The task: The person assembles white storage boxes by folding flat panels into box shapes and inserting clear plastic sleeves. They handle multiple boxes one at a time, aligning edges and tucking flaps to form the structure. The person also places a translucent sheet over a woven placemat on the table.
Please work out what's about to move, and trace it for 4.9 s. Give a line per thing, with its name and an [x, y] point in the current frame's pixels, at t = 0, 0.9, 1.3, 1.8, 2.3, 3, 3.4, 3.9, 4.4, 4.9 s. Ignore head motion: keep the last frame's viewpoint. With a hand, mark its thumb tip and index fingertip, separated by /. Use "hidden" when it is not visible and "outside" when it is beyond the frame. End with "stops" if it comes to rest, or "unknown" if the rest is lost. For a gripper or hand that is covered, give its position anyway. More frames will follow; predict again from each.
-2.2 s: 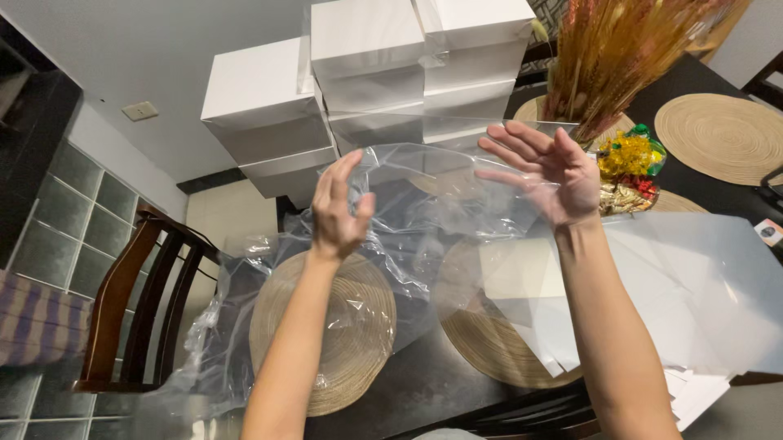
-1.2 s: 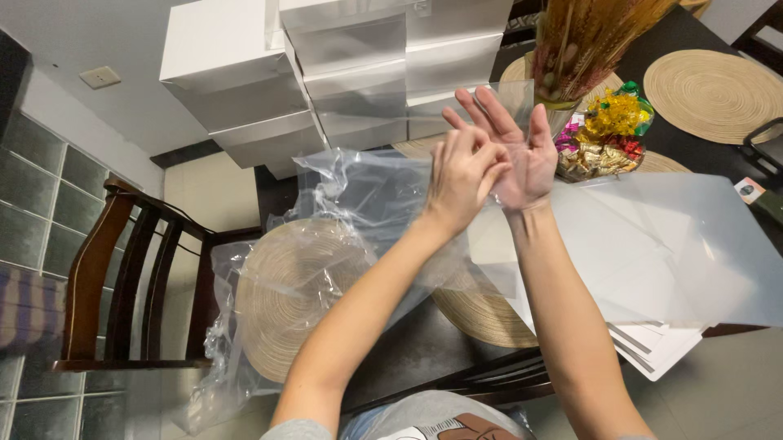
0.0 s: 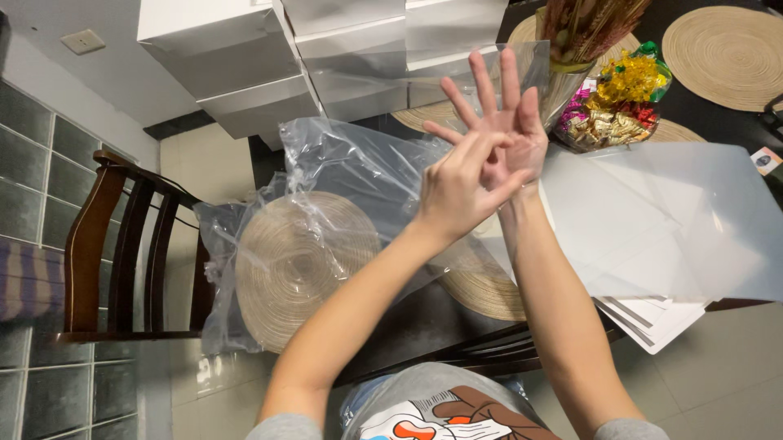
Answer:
clear plastic box sleeve: [422, 141] [425, 138] [427, 139] [426, 135] [431, 132] [441, 144] [457, 153] [468, 136] [472, 127] [462, 138]
thin clear protective film: [336, 214] [351, 228] [349, 225] [342, 212] [347, 206] [350, 215] [342, 221] [349, 228] [342, 243] [338, 258]
left hand: [529, 176]/[508, 146] [491, 179]/[487, 164] [502, 197]/[510, 190] [513, 212]/[509, 197] [537, 228]/[538, 216] [356, 123]/[312, 124] [345, 130]/[339, 142] [326, 165]/[323, 173] [294, 212]/[299, 217] [282, 228]/[288, 238]
right hand: [540, 88]/[510, 46] [547, 90]/[517, 39] [567, 91]/[515, 50] [558, 97]/[516, 38] [574, 113]/[541, 47] [548, 97]/[534, 60] [569, 89]/[555, 71] [606, 78]/[596, 63] [616, 84]/[611, 70] [595, 91]/[591, 75]

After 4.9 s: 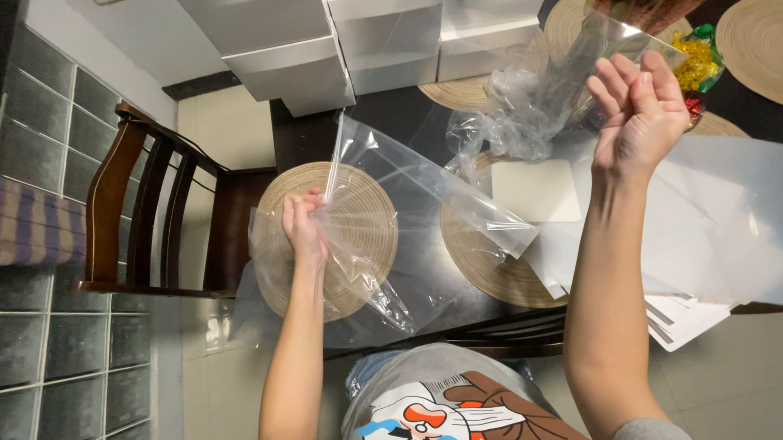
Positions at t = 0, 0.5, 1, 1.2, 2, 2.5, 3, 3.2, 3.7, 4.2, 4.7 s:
clear plastic box sleeve: [495, 116] [499, 125] [500, 121] [504, 117] [505, 117] [499, 110] [512, 109] [510, 108] [516, 123] [555, 131] [654, 165]
thin clear protective film: [355, 232] [350, 205] [356, 182] [356, 177] [369, 178] [405, 223] [358, 239] [383, 199] [309, 214] [334, 91] [409, 24]
left hand: [301, 197]/[306, 208] [343, 138]/[329, 112] [346, 121]/[344, 116] [351, 121]/[351, 110] [343, 113]/[353, 117] [435, 226]/[419, 220] [473, 238]/[477, 220] [456, 206]/[460, 194] [333, 223]/[309, 215] [320, 121]/[296, 94] [399, 43]/[395, 28]
right hand: [648, 72]/[646, 55] [639, 80]/[636, 60] [646, 82]/[642, 62] [646, 81]/[642, 61] [651, 78]/[647, 59] [639, 75]/[641, 55] [632, 79]/[641, 57] [635, 86]/[641, 64] [670, 93]/[674, 71] [726, 145]/[730, 126] [757, 233]/[768, 225]

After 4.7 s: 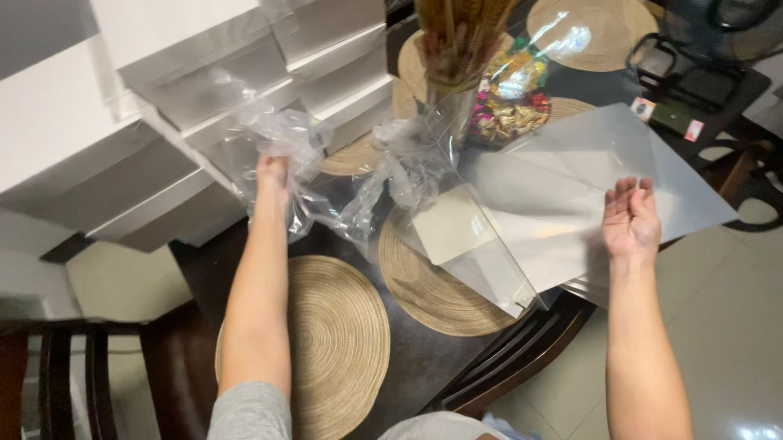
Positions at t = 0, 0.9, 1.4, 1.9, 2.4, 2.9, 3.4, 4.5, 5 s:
clear plastic box sleeve: [544, 165] [553, 164] [513, 171] [340, 222] [282, 266] [304, 282] [310, 260] [323, 299] [334, 278]
thin clear protective film: [281, 153] [334, 191] [334, 191] [334, 191] [334, 191] [334, 191] [334, 191] [304, 188] [273, 190]
left hand: [288, 145]/[280, 133] [313, 193]/[365, 200] [317, 196]/[349, 189] [225, 223]/[277, 187] [155, 268]/[189, 239] [176, 268]/[216, 287] [207, 245]/[217, 241] [211, 206]/[219, 197] [248, 187]/[253, 180]
right hand: [643, 191]/[648, 183] [646, 184]/[652, 176] [616, 167]/[623, 155] [516, 136]/[525, 114] [399, 284]/[401, 285] [387, 189]/[380, 191] [298, 189]/[279, 157] [344, 167]/[345, 164] [296, 172]/[297, 176]

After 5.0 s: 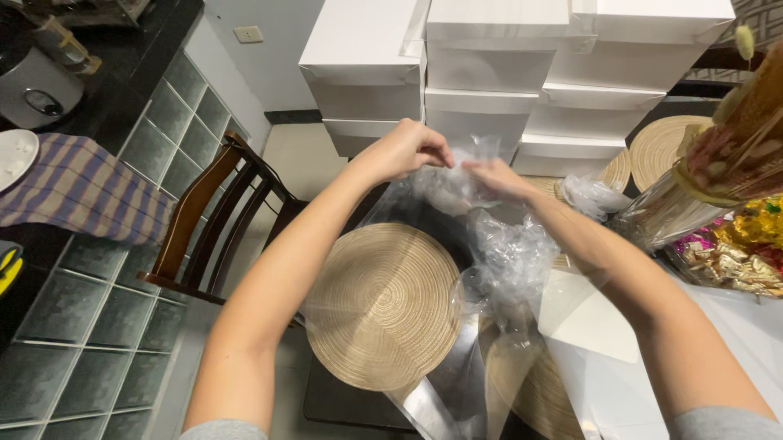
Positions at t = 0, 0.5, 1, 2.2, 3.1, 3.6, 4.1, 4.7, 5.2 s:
clear plastic box sleeve: [440, 287] [459, 283] [440, 240] [410, 224] [401, 225] [435, 253] stops
thin clear protective film: [459, 183] [493, 187] [525, 173] [505, 222] [559, 195] [546, 226] stops
crumpled wad of plastic film: [508, 263] [508, 263] [508, 263] [511, 266] [569, 215] [570, 249] stops
stack of translucent plastic sheets: [722, 361] [722, 361] [722, 361] [722, 361] [722, 361] [722, 361] [716, 386] [738, 389] [745, 390]
left hand: [439, 164]/[448, 162] [452, 163]/[462, 158] [397, 138]/[430, 129] [472, 191]/[487, 161] [480, 206]/[482, 176] [562, 335]/[556, 305] [560, 363]/[551, 354] [591, 369]/[597, 356] [586, 360]/[587, 350]
right hand: [471, 168]/[467, 169] [516, 177]/[526, 176] [560, 172]/[556, 162] [501, 275]/[507, 243] [552, 224]/[551, 200] [654, 337]/[665, 321] outside [678, 431]/[679, 428] outside

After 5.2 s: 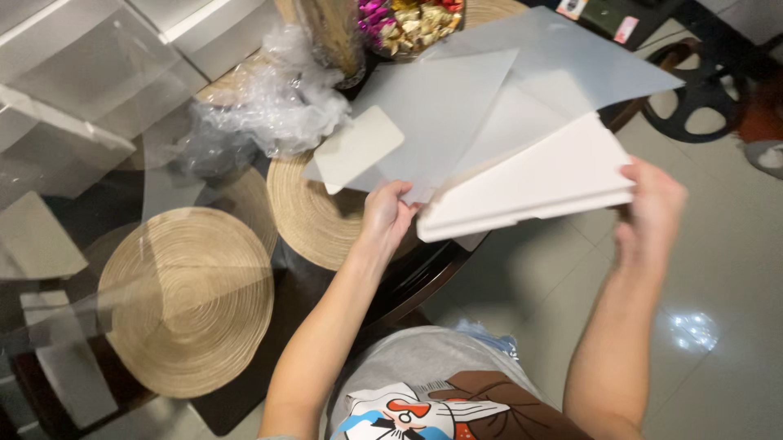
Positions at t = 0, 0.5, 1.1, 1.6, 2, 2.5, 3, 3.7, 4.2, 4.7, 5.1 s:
clear plastic box sleeve: [135, 232] [135, 232] [135, 232] outside outside [128, 256] [148, 241] [129, 259] [49, 314] [40, 349] [163, 249]
white square box base: [532, 181] outside [346, 156] [228, 187] [213, 254] [102, 355] [102, 355] [102, 355] [102, 355] [102, 355] [212, 273]
stack of translucent plastic sheets: [465, 116] [451, 155] stops
left hand: [408, 183]/[408, 175] [438, 197]/[443, 209] [214, 263]/[138, 189] outside [20, 250]/outside [175, 290]/[145, 283] outside outside [156, 313]/[149, 310] [73, 377]/[25, 377] [210, 352]/[193, 336]
right hand: [628, 170]/[627, 159] outside [485, 125]/[490, 105] [400, 134]/[402, 112] [321, 228]/[321, 205] [269, 108]/[272, 112] [225, 118]/[192, 64] [227, 129]/[199, 85] [176, 160]/[165, 106] [297, 231]/[298, 228] [319, 233]/[318, 241]

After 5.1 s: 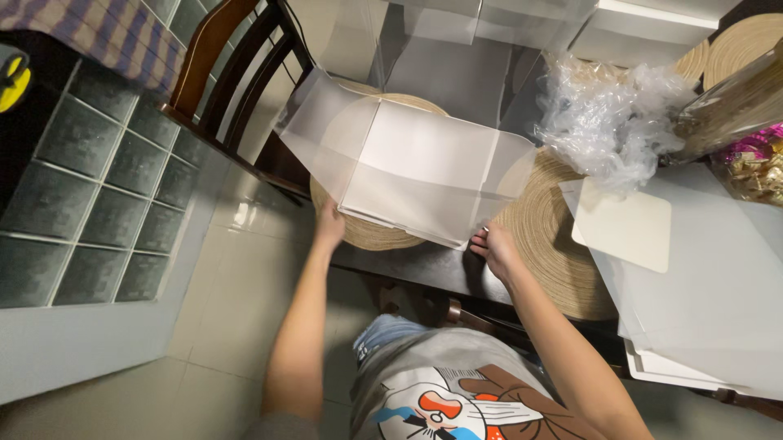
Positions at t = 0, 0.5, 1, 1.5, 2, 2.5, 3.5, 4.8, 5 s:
clear plastic box sleeve: [416, 128] [442, 103] [444, 89] [423, 80] [463, 59] [459, 34] [464, 49] [437, 91] [428, 89]
white square box base: [418, 174] [448, 153] [448, 141] [431, 134] [444, 120] [444, 120] [444, 120] [428, 136] [425, 137]
left hand: [339, 213]/[340, 192] [376, 216]/[374, 210] [391, 197]/[395, 190] [444, 211]/[444, 207] [445, 170]/[453, 156] [419, 101]/[435, 43] [427, 93]/[435, 74] [463, 204]/[402, 180] [429, 204]/[392, 185]
right hand: [487, 222]/[477, 226] [511, 198]/[509, 191] [534, 151]/[526, 146] [513, 118]/[500, 120] [580, 116]/[578, 82] [451, 96]/[466, 57] [477, 116]/[462, 97] [507, 117]/[504, 113] [517, 152]/[508, 141]

